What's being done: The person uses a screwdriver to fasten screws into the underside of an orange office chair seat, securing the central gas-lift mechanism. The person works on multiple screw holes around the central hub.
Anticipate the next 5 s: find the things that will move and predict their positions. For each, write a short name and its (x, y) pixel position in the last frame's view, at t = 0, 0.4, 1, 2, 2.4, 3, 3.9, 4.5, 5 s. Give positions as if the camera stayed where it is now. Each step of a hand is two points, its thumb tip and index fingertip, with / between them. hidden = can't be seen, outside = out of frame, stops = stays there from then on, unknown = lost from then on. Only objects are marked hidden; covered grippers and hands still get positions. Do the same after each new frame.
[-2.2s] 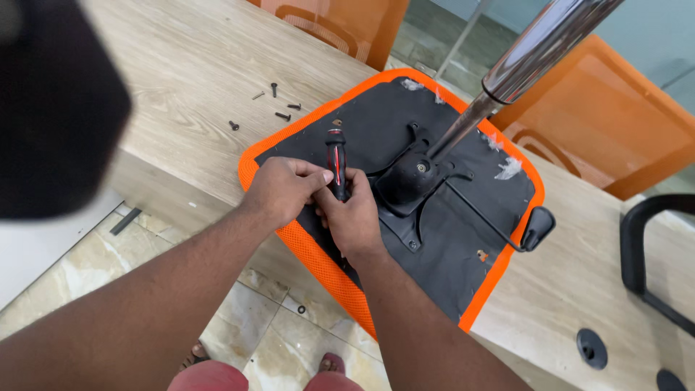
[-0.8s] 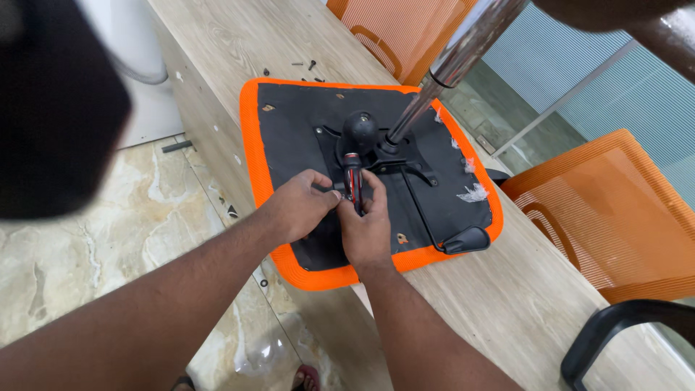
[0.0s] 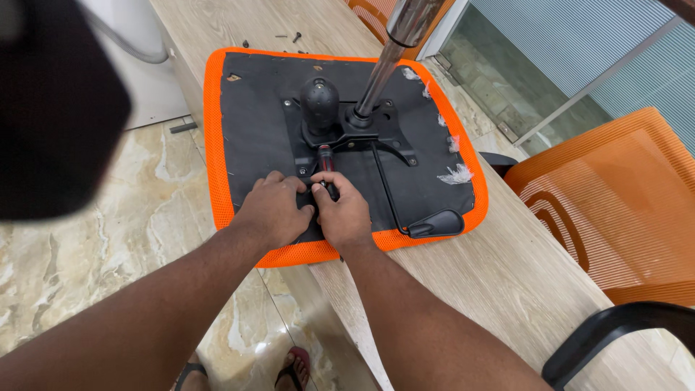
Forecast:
orange office chair seat with gas-lift base: (339, 147) (356, 147) (347, 143) (340, 140) (342, 141) (340, 141) (336, 142) stops
red and black screwdriver: (327, 168) (363, 153) (398, 156) (373, 153) (368, 156) (371, 156) (364, 155) (363, 151) (350, 161)
small black screw: hidden hidden hidden hidden hidden (353, 178) (346, 180) (338, 182) (330, 183)
left hand: (309, 210)/(299, 186) (328, 210)/(312, 170) (329, 211)/(309, 167) (310, 198)/(285, 158) (322, 209)/(295, 168) (320, 209)/(295, 169) (323, 215)/(295, 173) (329, 213)/(300, 165) (329, 256)/(300, 166)
right hand: (313, 187)/(312, 182) (346, 165)/(346, 160) (384, 157)/(380, 158) (361, 159)/(356, 161) (357, 164)/(351, 165) (360, 163)/(353, 164) (350, 168)/(345, 167) (347, 169)/(344, 164) (337, 170)/(333, 169)

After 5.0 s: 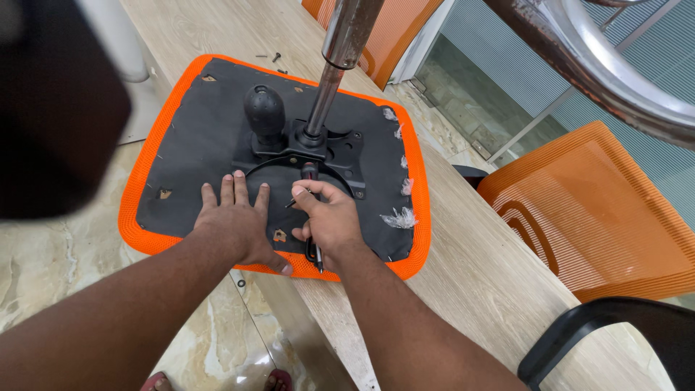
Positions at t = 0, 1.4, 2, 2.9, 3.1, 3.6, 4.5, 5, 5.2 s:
red and black screwdriver: (311, 180) (370, 166) (341, 161) (412, 99) (432, 78) (432, 86) (396, 137) (401, 181) (401, 175)
small black screw: (290, 203) (344, 179) (341, 169) (334, 150) (332, 148) (329, 147) (333, 169) hidden hidden
left hand: (287, 279)/(263, 186) (337, 189)/(328, 184) (323, 168)/(323, 183) (326, 155)/(324, 175) (322, 154)/(320, 175) (322, 151)/(321, 173) (323, 174)/(319, 189) (328, 230)/(314, 243) (329, 225)/(314, 239)
right hand: (296, 189)/(294, 188) (363, 169)/(367, 164) (336, 172)/(333, 166) (376, 123)/(386, 98) (385, 108)/(406, 71) (381, 116)/(385, 89) (358, 166)/(354, 164) (380, 190)/(368, 212) (387, 182)/(369, 210)

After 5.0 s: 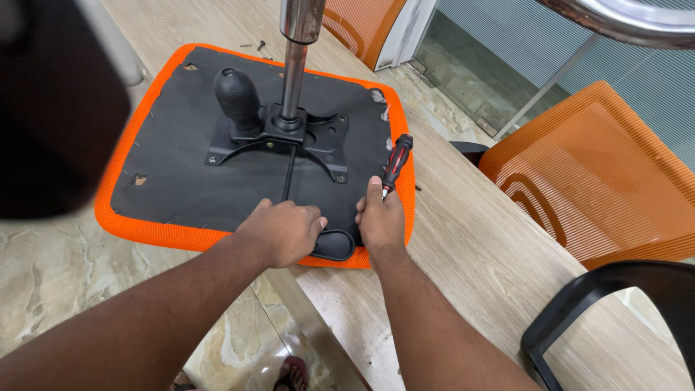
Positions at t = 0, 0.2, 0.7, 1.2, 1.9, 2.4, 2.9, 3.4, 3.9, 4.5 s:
orange office chair seat with gas-lift base: (263, 148) (263, 149) (255, 155) (248, 158) (254, 156) stops
red and black screwdriver: (395, 166) (395, 160) (364, 160) (368, 161) (384, 153) (393, 165) (399, 164) (406, 155) (379, 123) (350, 123)
small black screw: hidden hidden hidden (320, 215) (320, 206) (320, 201) (327, 194) (334, 186) stops
left hand: (323, 221)/(311, 236) (323, 216)/(311, 232) (303, 229)/(292, 242) (311, 217)/(305, 219) (314, 210)/(300, 213) (318, 194)/(320, 192) (328, 181)/(332, 175) (333, 189)/(333, 179) (335, 190)/(331, 185) (336, 195)/(335, 188)
right hand: (374, 177)/(364, 201) (381, 169)/(365, 198) (371, 173)/(355, 187) (361, 177)/(352, 185) (358, 165)/(363, 166) (366, 173)/(369, 174) (372, 173)/(376, 171) (377, 162)/(379, 164) (354, 141)/(358, 138) (340, 163)/(335, 155)

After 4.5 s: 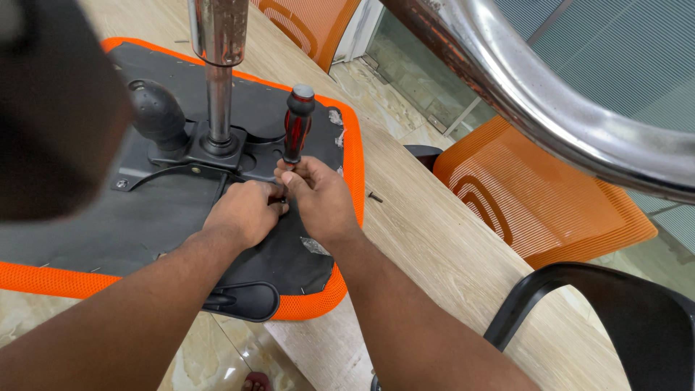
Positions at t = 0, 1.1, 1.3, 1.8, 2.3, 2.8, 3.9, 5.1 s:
red and black screwdriver: (296, 130) (301, 120) (301, 117) (299, 121) (291, 120) (242, 153) (249, 176) (251, 176)
left hand: (284, 209)/(283, 199) (278, 206)/(266, 203) (275, 206)/(269, 202) (279, 206)/(270, 200) (266, 206)/(270, 184) (252, 182)/(241, 178) (245, 206)/(242, 165) (247, 206)/(243, 165)
right hand: (286, 175)/(281, 165) (275, 172)/(277, 165) (278, 173)/(275, 161) (275, 176)/(276, 168) (276, 176)/(278, 170) (233, 217)/(231, 213) (268, 198)/(270, 187) (271, 198)/(278, 189)

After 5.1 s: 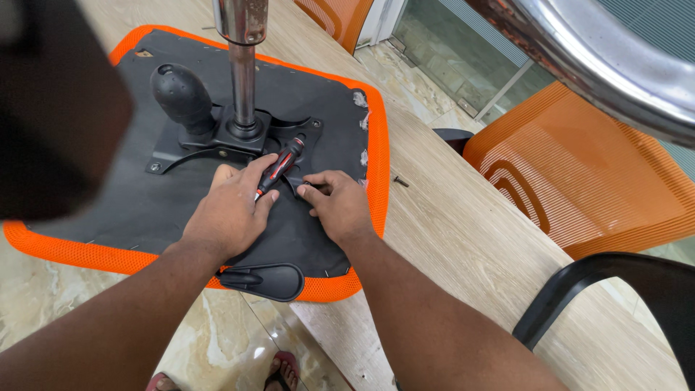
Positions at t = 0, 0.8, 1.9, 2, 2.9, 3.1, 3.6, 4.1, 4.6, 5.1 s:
right hand: (298, 188)/(305, 180) (299, 188)/(308, 182) (301, 186)/(306, 181) (300, 187)/(308, 184) (300, 186)/(314, 177) (301, 185)/(308, 183) (301, 186)/(313, 170) (298, 184)/(306, 176) (298, 188)/(315, 171) (300, 186)/(310, 185)

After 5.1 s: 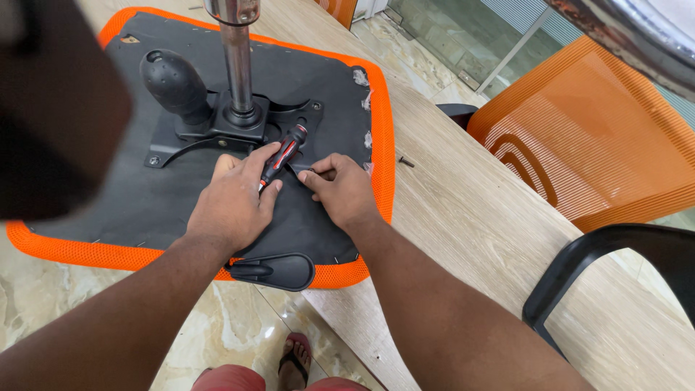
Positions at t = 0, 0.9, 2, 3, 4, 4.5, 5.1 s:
red and black screwdriver: (282, 155) (283, 156) (284, 156) (377, 111) (326, 93) (341, 101) (328, 90)
small black screw: hidden hidden (312, 172) (306, 180) stops
left hand: (278, 187)/(274, 144) (278, 187)/(274, 145) (278, 188)/(275, 146) (302, 204)/(301, 171) (295, 233)/(294, 172) (292, 229)/(292, 184) (292, 229)/(292, 185)
right hand: (302, 176)/(312, 175) (301, 177)/(306, 166) (299, 176)/(316, 160) (331, 148)/(330, 146) (302, 148)/(310, 148) (301, 156)/(301, 149) (302, 154)/(305, 155)

